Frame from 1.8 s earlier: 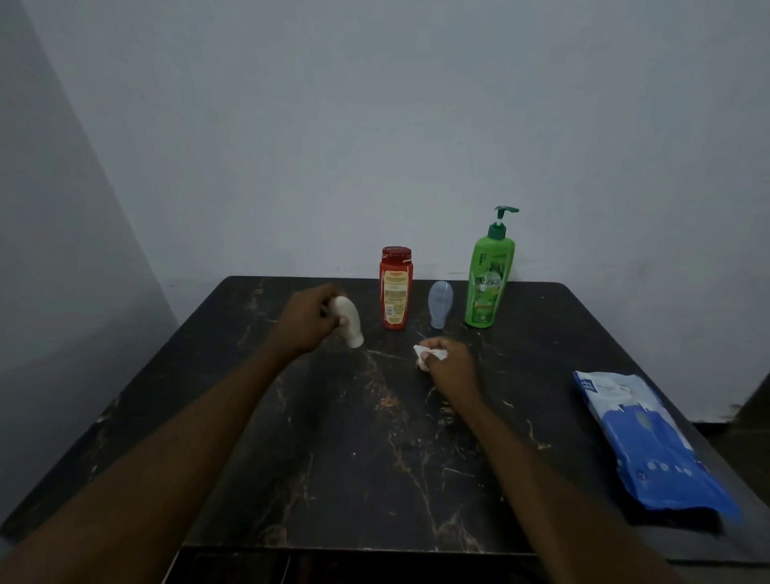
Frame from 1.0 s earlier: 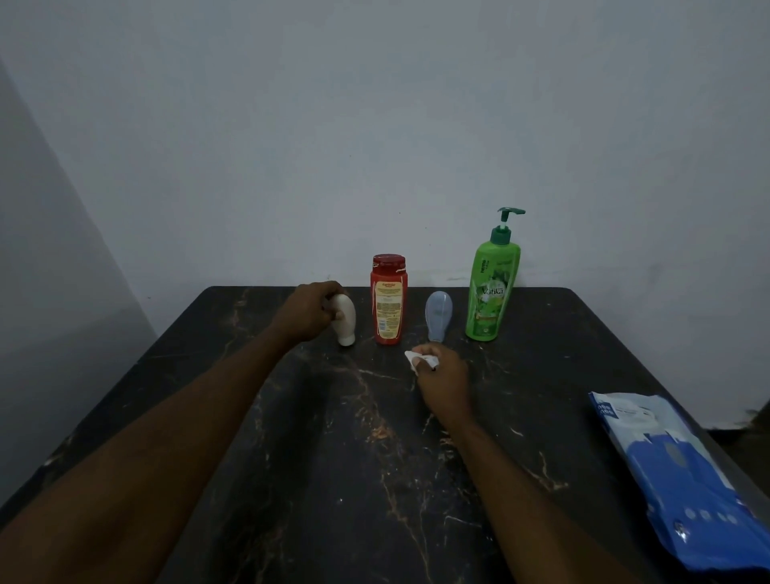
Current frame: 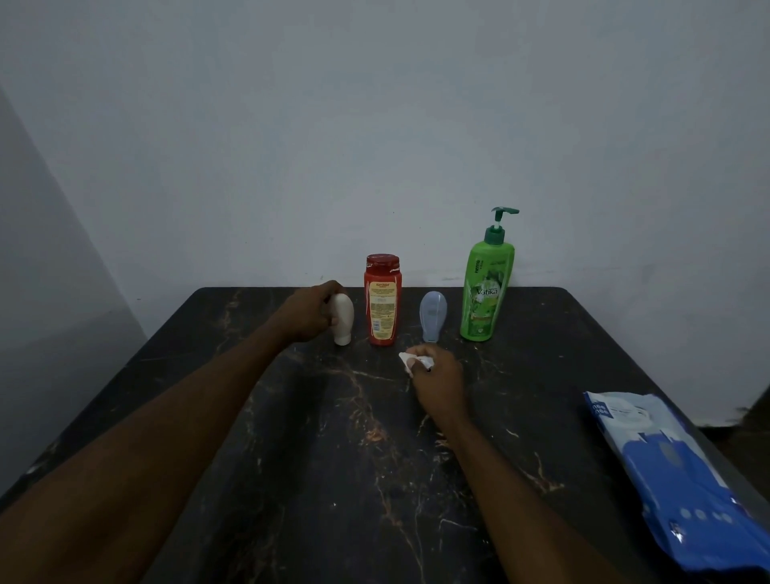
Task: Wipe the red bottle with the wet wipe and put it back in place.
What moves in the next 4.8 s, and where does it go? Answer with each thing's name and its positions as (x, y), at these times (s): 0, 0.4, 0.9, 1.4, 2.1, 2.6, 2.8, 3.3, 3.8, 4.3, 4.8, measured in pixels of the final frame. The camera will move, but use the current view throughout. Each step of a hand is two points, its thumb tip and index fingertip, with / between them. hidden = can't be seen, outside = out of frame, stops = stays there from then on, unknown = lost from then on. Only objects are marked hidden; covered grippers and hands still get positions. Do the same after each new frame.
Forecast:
red bottle with yellow label: (383, 300) (383, 300) (382, 303) (371, 370) (450, 472) (453, 479) (453, 479) (451, 480) (456, 481) stops
white wet wipe: (414, 361) (414, 360) (422, 357) (448, 372) (528, 492) (527, 490) (439, 518) (537, 487) (405, 517) (538, 494) (407, 515)
left hand: (334, 322)/(339, 293) (372, 289)/(364, 235) (383, 281)/(394, 263) (333, 345)/(327, 338) (408, 523)/(393, 444) (411, 528)/(401, 456) (409, 530)/(401, 457) (410, 529)/(401, 456) (406, 533)/(402, 464) (409, 540)/(403, 470) (405, 542)/(402, 479)
right hand: (415, 361)/(410, 352) (415, 360)/(410, 352) (422, 356)/(417, 347) (446, 369)/(444, 367) (539, 497)/(529, 475) (537, 493)/(539, 475) (443, 517)/(437, 508) (544, 490)/(544, 484) (411, 530)/(405, 500) (546, 493)/(548, 484) (414, 519)/(408, 507)

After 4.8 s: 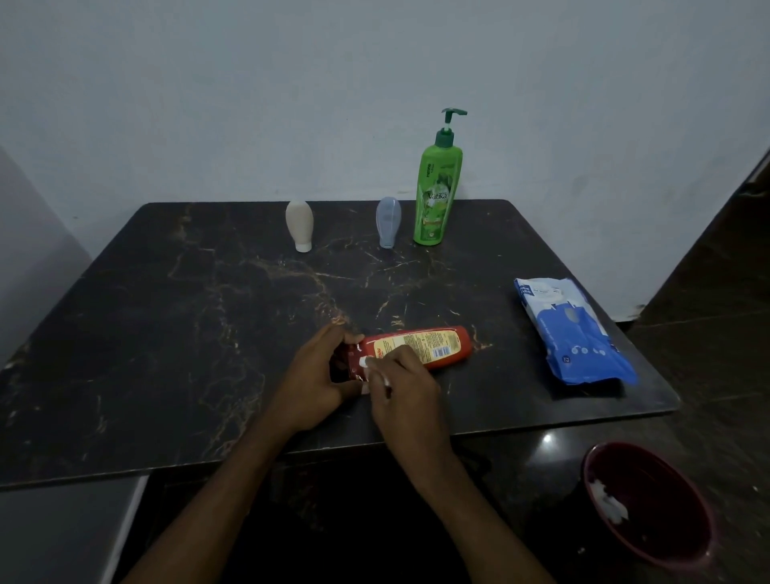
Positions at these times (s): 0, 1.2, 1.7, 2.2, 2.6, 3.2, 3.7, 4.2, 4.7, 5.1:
white wet wipe: (368, 366) (435, 350) (411, 336) (450, 333) (381, 338) (383, 344) (467, 356) (391, 342) (468, 347) (364, 358)
left hand: (368, 387)/(364, 342) (370, 390)/(364, 343) (370, 390)/(364, 343) (371, 389)/(362, 344) (371, 392)/(361, 346) (371, 395)/(361, 353) (369, 392)/(362, 347) (365, 391)/(361, 356) (366, 383)/(359, 353) (355, 385)/(357, 365)
right hand: (374, 368)/(369, 361) (436, 349)/(434, 339) (415, 333)/(408, 326) (454, 330)/(449, 335) (386, 330)/(379, 330) (388, 349)/(382, 331) (476, 354)/(470, 358) (388, 353)/(387, 332) (472, 347)/(474, 340) (366, 382)/(364, 356)

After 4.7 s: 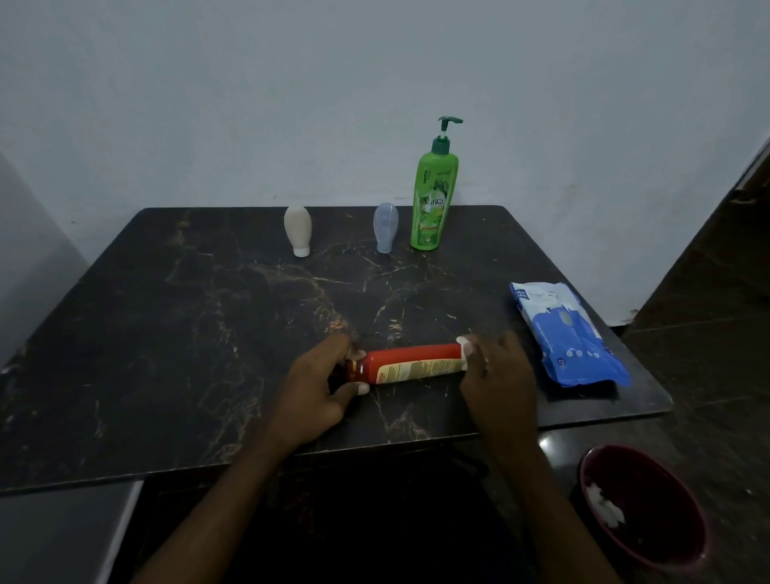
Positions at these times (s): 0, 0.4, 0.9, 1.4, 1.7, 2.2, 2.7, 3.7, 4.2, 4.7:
white wet wipe: (466, 350) (363, 362) (469, 351) (371, 370) (439, 364) (409, 370) (441, 362) (467, 347) (399, 355) (399, 357)
left hand: (365, 386)/(358, 356) (354, 388)/(356, 368) (364, 388)/(358, 360) (348, 388)/(354, 368) (360, 381)/(365, 367) (378, 382)/(366, 336) (376, 385)/(365, 335) (381, 384)/(369, 343) stops
right hand: (469, 350)/(471, 343) (365, 385)/(363, 359) (475, 349)/(470, 351) (383, 374)/(371, 363) (444, 362)/(439, 359) (408, 366)/(404, 358) (443, 359)/(439, 357) (473, 341)/(468, 340) (409, 357)/(400, 352) (407, 357)/(399, 355)

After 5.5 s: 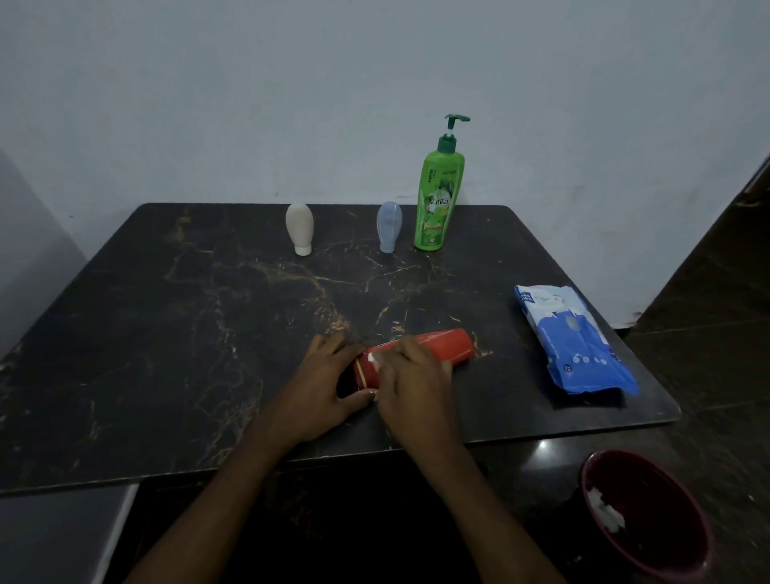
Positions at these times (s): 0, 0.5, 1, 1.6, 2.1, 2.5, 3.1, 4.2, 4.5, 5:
red bottle with yellow label: (414, 353) (412, 354) (415, 354) (419, 354) (415, 361) (417, 357) (408, 360) (408, 359) (407, 358) (396, 345)
white wet wipe: (374, 360) (387, 356) (368, 364) (373, 355) (469, 332) (378, 347) (465, 349) (419, 350) (417, 348) (465, 350)
left hand: (381, 390)/(372, 346) (383, 391)/(371, 348) (378, 390)/(373, 349) (379, 394)/(373, 345) (382, 395)/(373, 344) (378, 394)/(372, 345) (371, 392)/(367, 350) (369, 388)/(366, 349) (370, 385)/(365, 349) (354, 354)/(350, 320)
right hand: (389, 368)/(374, 367) (401, 363)/(388, 364) (378, 376)/(370, 372) (383, 372)/(375, 358) (474, 333)/(471, 327) (387, 355)/(377, 341) (470, 354)/(470, 342) (420, 354)/(416, 333) (426, 365)/(413, 330) (473, 350)/(469, 338)

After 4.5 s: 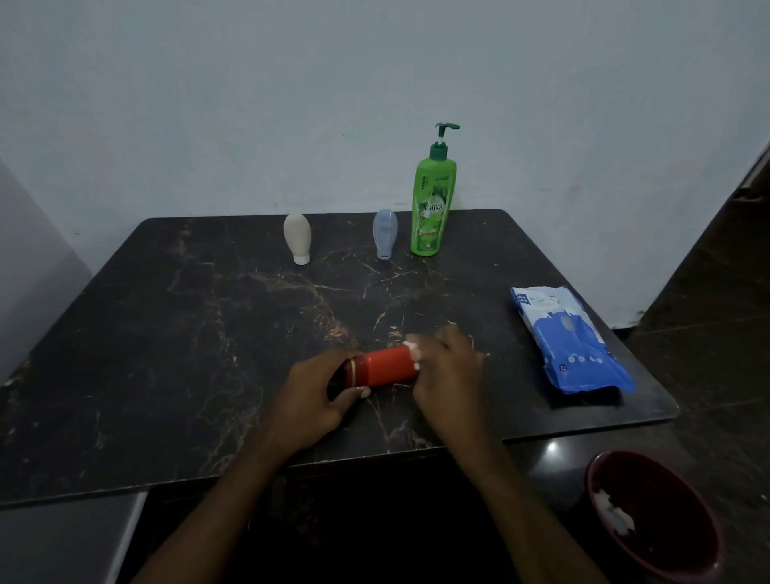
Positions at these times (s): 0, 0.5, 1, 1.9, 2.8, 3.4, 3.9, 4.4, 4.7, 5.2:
red bottle with yellow label: (404, 362) (393, 350) (374, 373) (371, 352) (376, 358) (379, 358) (380, 357) (380, 360) (384, 357) (377, 359)
white wet wipe: (414, 353) (462, 353) (401, 367) (422, 360) (407, 350) (401, 334) (408, 349) (423, 354) (416, 359) (410, 358)
left hand: (368, 391)/(363, 355) (351, 360)/(347, 327) (356, 334)/(353, 313) (381, 368)/(378, 323) (383, 338)/(362, 339) (367, 335)/(355, 350) (378, 336)/(355, 352) (397, 381)/(375, 328) (390, 370)/(386, 321) (389, 369)/(368, 340)
right hand: (423, 369)/(409, 335) (469, 353)/(465, 342) (406, 364)/(400, 373) (425, 358)/(416, 344) (414, 360)/(406, 354) (400, 339)/(405, 335) (416, 363)/(409, 338) (430, 354)/(418, 332) (424, 366)/(414, 343) (412, 380)/(407, 352)

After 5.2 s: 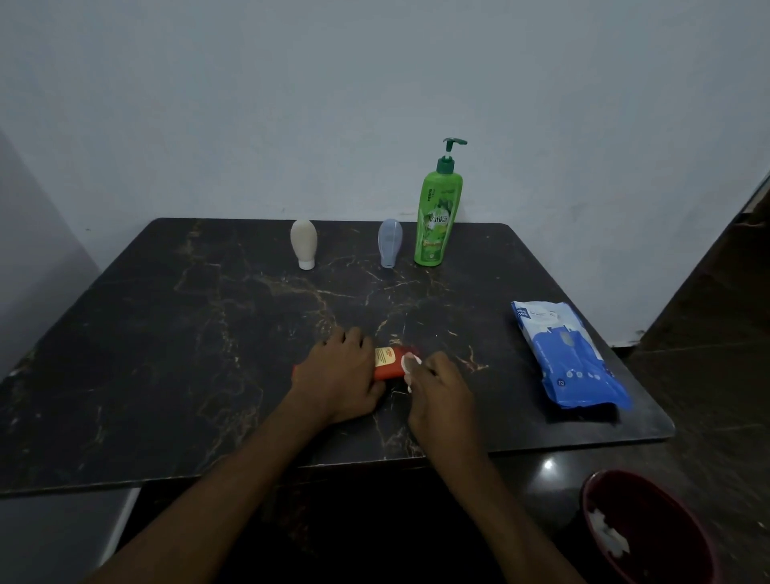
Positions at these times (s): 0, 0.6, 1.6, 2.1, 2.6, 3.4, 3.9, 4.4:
red bottle with yellow label: (377, 365) (369, 362) (369, 367) (363, 357) (355, 353) (346, 350) stops
white wet wipe: (409, 365) (399, 358) (410, 339) (418, 362) (405, 322) (382, 347) (382, 335) (394, 320)
left hand: (388, 376)/(368, 346) (390, 379)/(360, 345) (373, 393)/(357, 347) (368, 386)/(352, 336) (362, 374)/(350, 329) (357, 365)/(349, 328) stops
right hand: (410, 387)/(407, 360) (402, 366)/(398, 344) (412, 331)/(410, 338) (417, 362)/(400, 352) (407, 312)/(397, 299) (388, 351)/(376, 317) (386, 335)/(378, 308) (399, 317)/(394, 295)

